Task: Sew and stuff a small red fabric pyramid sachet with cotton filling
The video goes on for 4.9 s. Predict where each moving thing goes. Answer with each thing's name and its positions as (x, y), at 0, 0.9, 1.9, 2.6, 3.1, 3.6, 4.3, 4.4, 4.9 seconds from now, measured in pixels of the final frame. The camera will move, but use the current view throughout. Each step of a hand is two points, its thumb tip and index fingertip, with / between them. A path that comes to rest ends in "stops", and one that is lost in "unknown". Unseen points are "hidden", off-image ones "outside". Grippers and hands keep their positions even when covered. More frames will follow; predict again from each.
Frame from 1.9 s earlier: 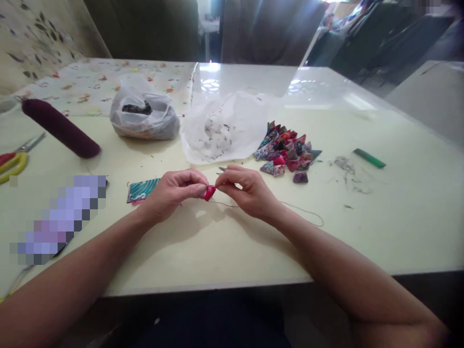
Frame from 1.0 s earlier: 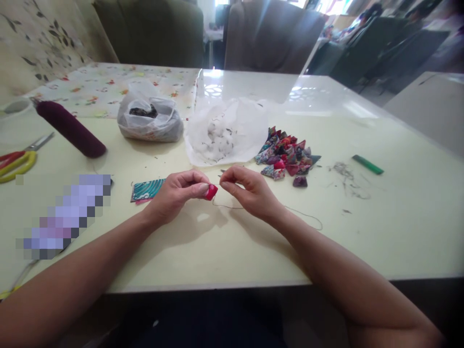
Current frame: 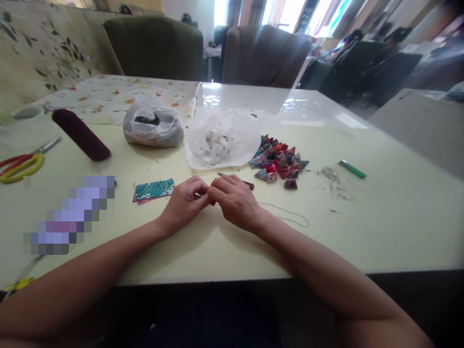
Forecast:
small red fabric sachet: (212, 200) hidden (195, 170) (188, 167) (214, 194) stops
sewing needle with dark thread: hidden hidden hidden hidden (232, 188) (221, 192) stops
left hand: (213, 193)/(210, 200) (210, 190)/(207, 197) (192, 175)/(191, 178) (183, 165)/(183, 169) (211, 190)/(211, 193) (217, 196)/(216, 193) (213, 191)/(210, 194) stops

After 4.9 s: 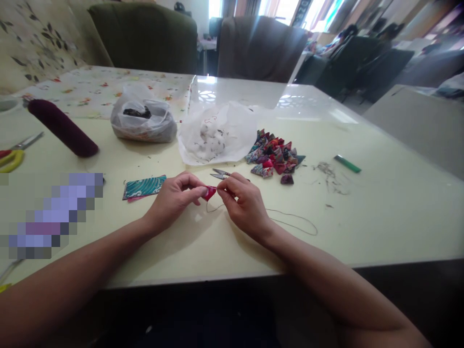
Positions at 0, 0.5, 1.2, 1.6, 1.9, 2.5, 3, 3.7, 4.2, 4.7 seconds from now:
small red fabric sachet: (210, 192) (212, 196) (211, 190) (222, 204) (217, 206) (180, 165) (146, 148) (198, 176) (212, 195) (210, 195)
sewing needle with dark thread: (217, 189) (216, 192) (218, 183) (218, 194) (258, 167) (341, 159) (410, 178) (269, 146) (217, 187) (215, 189)
left hand: (208, 189)/(205, 192) (213, 194)/(210, 197) (211, 192)/(213, 191) (218, 204)/(220, 204) (217, 202)/(212, 204) (177, 161)/(175, 162) (143, 144)/(136, 144) (196, 173)/(194, 171) (211, 193)/(209, 193) (210, 190)/(209, 192)
right hand: (221, 189)/(219, 197) (220, 191)/(219, 202) (221, 183)/(221, 190) (215, 194)/(220, 194) (275, 140)/(277, 148) (361, 155)/(381, 145) (392, 165)/(395, 166) (271, 147)/(274, 147) (218, 187)/(220, 190) (218, 189)/(219, 194)

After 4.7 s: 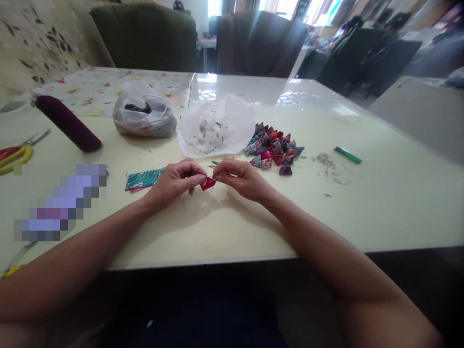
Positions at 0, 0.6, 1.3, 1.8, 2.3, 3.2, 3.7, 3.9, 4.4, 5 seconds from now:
small red fabric sachet: (208, 183) (210, 183) (211, 187) (211, 187) (209, 186) (209, 185) (211, 189) (212, 189) (213, 186) (127, 114)
sewing needle with dark thread: (212, 177) (214, 177) (213, 180) (211, 178) (211, 177) (210, 177) (211, 181) (212, 181) (211, 172) (283, 126)
left hand: (207, 178)/(207, 180) (208, 179)/(207, 180) (209, 181)/(208, 183) (208, 179)/(209, 182) (208, 178)/(208, 182) (209, 178)/(207, 181) (210, 182)/(208, 184) (211, 182)/(209, 185) (210, 180)/(208, 183) (125, 111)/(122, 109)
right hand: (215, 177)/(216, 181) (215, 177)/(215, 182) (213, 180)/(215, 184) (212, 181)/(211, 184) (214, 178)/(213, 181) (215, 177)/(210, 180) (211, 181)/(213, 184) (211, 181)/(214, 184) (213, 177)/(213, 174) (287, 121)/(286, 127)

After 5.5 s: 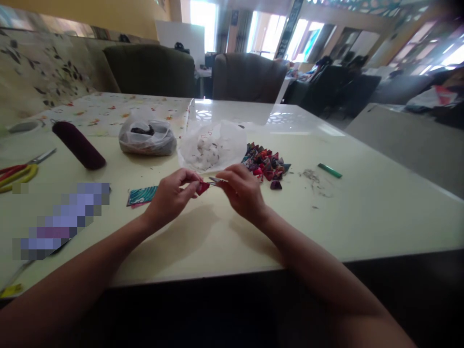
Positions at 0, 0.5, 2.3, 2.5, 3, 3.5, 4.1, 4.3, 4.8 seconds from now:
small red fabric sachet: (202, 187) hidden (189, 176) (202, 187) (209, 193) stops
sewing needle with dark thread: (216, 180) hidden (254, 152) (209, 186) (212, 188) (218, 182) (211, 188) stops
left hand: (200, 182)/(200, 183) (207, 192)/(205, 195) (183, 171)/(182, 173) (200, 184)/(199, 188) (208, 190)/(207, 191) (203, 188)/(201, 191) (204, 188)/(200, 191) (204, 188)/(200, 191) (206, 190)/(204, 194)
right hand: (219, 180)/(216, 181) (214, 193)/(211, 204) (256, 158)/(257, 157) (211, 190)/(211, 187) (211, 189)/(212, 195) (217, 182)/(218, 187) (211, 188)/(210, 193) stops

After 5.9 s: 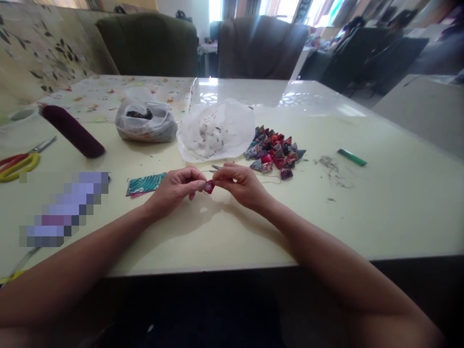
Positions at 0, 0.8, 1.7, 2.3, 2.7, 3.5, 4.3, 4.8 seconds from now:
small red fabric sachet: (209, 187) (210, 190) (208, 185) (128, 133) (162, 147) hidden (183, 166) (182, 163)
sewing needle with dark thread: (212, 180) (212, 183) (211, 177) (267, 141) (250, 154) hidden (272, 144) (372, 129)
left hand: (207, 182)/(207, 185) (209, 185)/(207, 188) (207, 180)/(205, 183) (125, 121)/(117, 130) (157, 142)/(157, 144) (211, 191)/(209, 192) (185, 162)/(182, 162) (181, 158)/(178, 158)
right hand: (213, 180)/(212, 186) (211, 184)/(212, 189) (213, 180)/(212, 178) (267, 135)/(270, 142) (247, 152)/(248, 155) (210, 187)/(206, 194) (296, 119)/(304, 125) (304, 117)/(303, 123)

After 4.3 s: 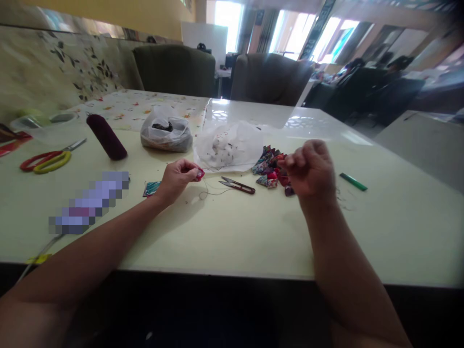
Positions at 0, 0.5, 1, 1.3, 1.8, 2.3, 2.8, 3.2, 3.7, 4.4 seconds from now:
small red fabric sachet: (199, 174) (198, 171) (211, 182) (211, 183) (212, 185) (220, 192) (221, 194) (217, 192) stops
sewing needle with dark thread: (280, 162) (365, 159) (219, 190) (244, 179) (274, 153) (230, 180) (225, 190) (229, 183) (226, 188) (225, 190)
left hand: (201, 170)/(198, 171) (198, 167)/(195, 167) (211, 179)/(207, 178) (211, 179)/(206, 180) (213, 181)/(208, 181) (219, 187)/(216, 188) (221, 190)/(218, 190) (218, 189)/(214, 190) (217, 189)/(215, 191) (218, 187)/(215, 188)
right hand: (302, 144)/(308, 149) (309, 143)/(307, 148) (221, 192)/(218, 192) (246, 173)/(256, 181) (305, 142)/(311, 159) (230, 183)/(230, 180) (224, 188)/(226, 190) (231, 185)/(233, 191) (229, 188)/(229, 194) (226, 189)/(228, 195)

